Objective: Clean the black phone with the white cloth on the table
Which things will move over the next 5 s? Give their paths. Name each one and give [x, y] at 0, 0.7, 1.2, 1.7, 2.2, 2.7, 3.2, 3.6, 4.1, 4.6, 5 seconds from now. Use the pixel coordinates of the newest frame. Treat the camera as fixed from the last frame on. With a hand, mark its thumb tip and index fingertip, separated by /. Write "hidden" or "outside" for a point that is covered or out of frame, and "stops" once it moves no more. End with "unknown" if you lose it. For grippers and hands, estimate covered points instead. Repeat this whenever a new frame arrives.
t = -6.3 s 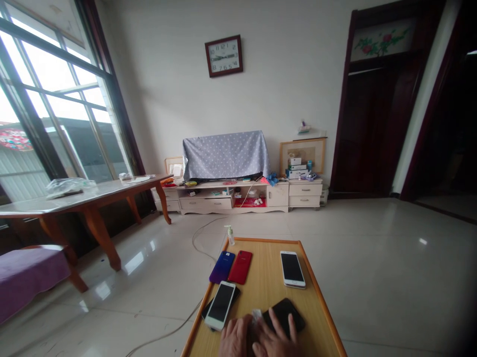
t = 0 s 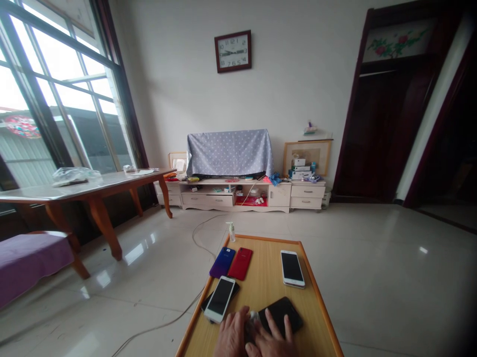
black phone: [276, 318] [276, 318] [276, 318] [275, 319] [277, 320] [277, 321] [270, 331] [266, 338] outside outside outside
small white cloth: [253, 318] [257, 313] [256, 321] [260, 327] [268, 324] [266, 329] [286, 331] [284, 338] outside outside outside
left hand: [252, 342]/[249, 310] [253, 349]/[251, 314] [251, 352]/[251, 315] [256, 353]/[253, 316] [256, 352]/[254, 317] [256, 352]/[255, 317] outside/[251, 324] outside/[249, 335] outside outside outside
right hand: [250, 343]/[244, 329] [253, 333]/[251, 319] [252, 346]/[251, 332] outside/[253, 337] outside/[260, 334] outside/[259, 335] outside/[283, 331] outside/[276, 336] outside outside outside/[278, 350]

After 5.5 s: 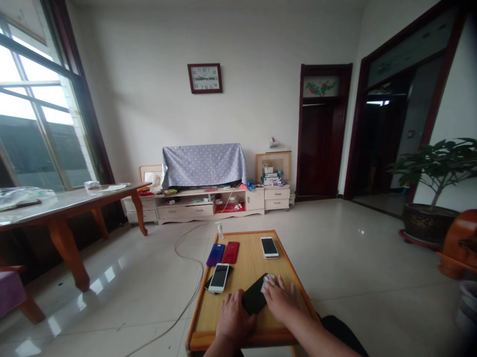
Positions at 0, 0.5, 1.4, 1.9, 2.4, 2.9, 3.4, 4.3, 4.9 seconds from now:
small white cloth: [268, 282] [264, 282] [265, 277] [267, 277] [271, 285] [269, 285] [262, 285] [264, 276] [258, 293]
right hand: [264, 289]/[261, 284] [259, 292]/[255, 286] [261, 283]/[257, 279] [266, 283]/[263, 275] [269, 295]/[266, 287] [264, 296]/[263, 289] [258, 294]/[256, 290] [258, 282]/[254, 280] [259, 306]/[255, 297]

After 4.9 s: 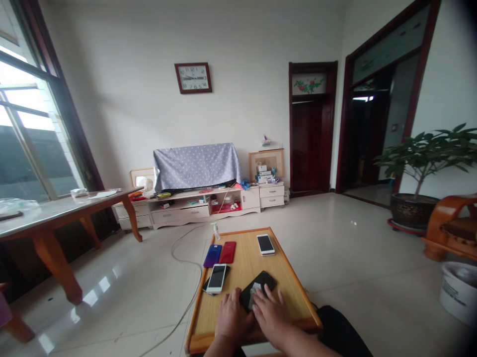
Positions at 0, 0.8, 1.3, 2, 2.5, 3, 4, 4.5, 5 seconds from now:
black phone: [257, 290] [253, 292] [254, 293] [258, 287] [259, 286] [259, 282] stops
small white cloth: [255, 291] [266, 282] [266, 279] [248, 290] [244, 289] [245, 285] [247, 280] [263, 271] [264, 271]
left hand: [249, 314]/[241, 291] [246, 318]/[240, 293] [248, 319]/[242, 296] [246, 312]/[243, 297] [246, 310]/[243, 295] [245, 309]/[241, 287] [244, 298]/[242, 285] unknown
right hand: [257, 304]/[252, 295] [265, 292]/[262, 286] [265, 285]/[264, 279] [248, 301]/[243, 296] [244, 300]/[238, 295] [245, 293]/[240, 291] [244, 292]/[242, 288] [261, 282]/[259, 273] [264, 283]/[261, 273]

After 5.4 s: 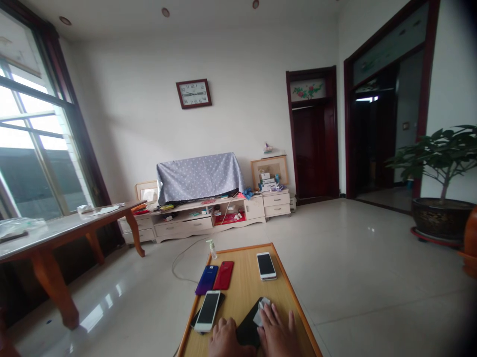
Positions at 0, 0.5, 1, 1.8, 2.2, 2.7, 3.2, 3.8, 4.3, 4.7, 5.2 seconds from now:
black phone: [251, 324] [252, 328] [249, 329] [250, 325] [246, 323] [237, 328] [231, 330] [242, 332] [245, 331] [248, 335] [248, 340]
small white cloth: [262, 308] [263, 312] [269, 320] [271, 298] [246, 325] [229, 342] [229, 346] [236, 344] [237, 344] [241, 344] [244, 346]
left hand: [249, 355]/[237, 332] outside/[238, 327] [239, 339]/[237, 336] [243, 329]/[244, 324] [242, 339]/[245, 329] [228, 352]/[236, 350] outside/[232, 354] outside outside/[238, 354] outside/[242, 353] outside/[244, 354]
right hand: [261, 328]/[257, 310] [263, 331]/[259, 313] [274, 319]/[268, 315] [273, 294]/[272, 292] [252, 322]/[251, 319] [233, 348]/[234, 339] [229, 353]/[232, 352] [240, 347]/[242, 342] [242, 348]/[244, 345] [248, 344]/[248, 341] [248, 348]/[247, 345]

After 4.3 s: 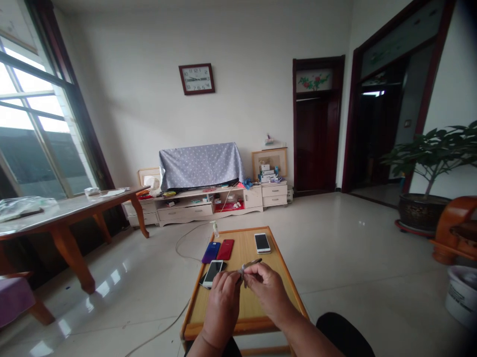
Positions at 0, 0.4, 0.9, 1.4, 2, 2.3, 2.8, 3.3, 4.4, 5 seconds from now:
black phone: [247, 267] [249, 269] [250, 271] [247, 271] [246, 278] [251, 300] [249, 284] [249, 274] [248, 280] [247, 278]
small white cloth: [242, 273] [245, 274] [247, 273] [262, 262] [274, 265] [269, 278] [256, 276] [249, 280] [256, 269] [249, 274]
left hand: [238, 283]/[242, 279] [241, 284]/[245, 278] [243, 283]/[247, 278] [240, 282]/[241, 275] [232, 276]/[230, 276] [248, 290]/[246, 284] [250, 286]/[252, 283] [247, 286]/[251, 276] [245, 286]/[249, 276] [245, 286]/[251, 282]
right hand: [246, 274]/[246, 274] [249, 272]/[249, 273] [250, 272]/[248, 274] [263, 261]/[262, 263] [268, 266]/[264, 264] [264, 284]/[263, 284] [261, 273]/[259, 276] [255, 277]/[255, 282] [258, 270]/[258, 275] [254, 274]/[255, 281]

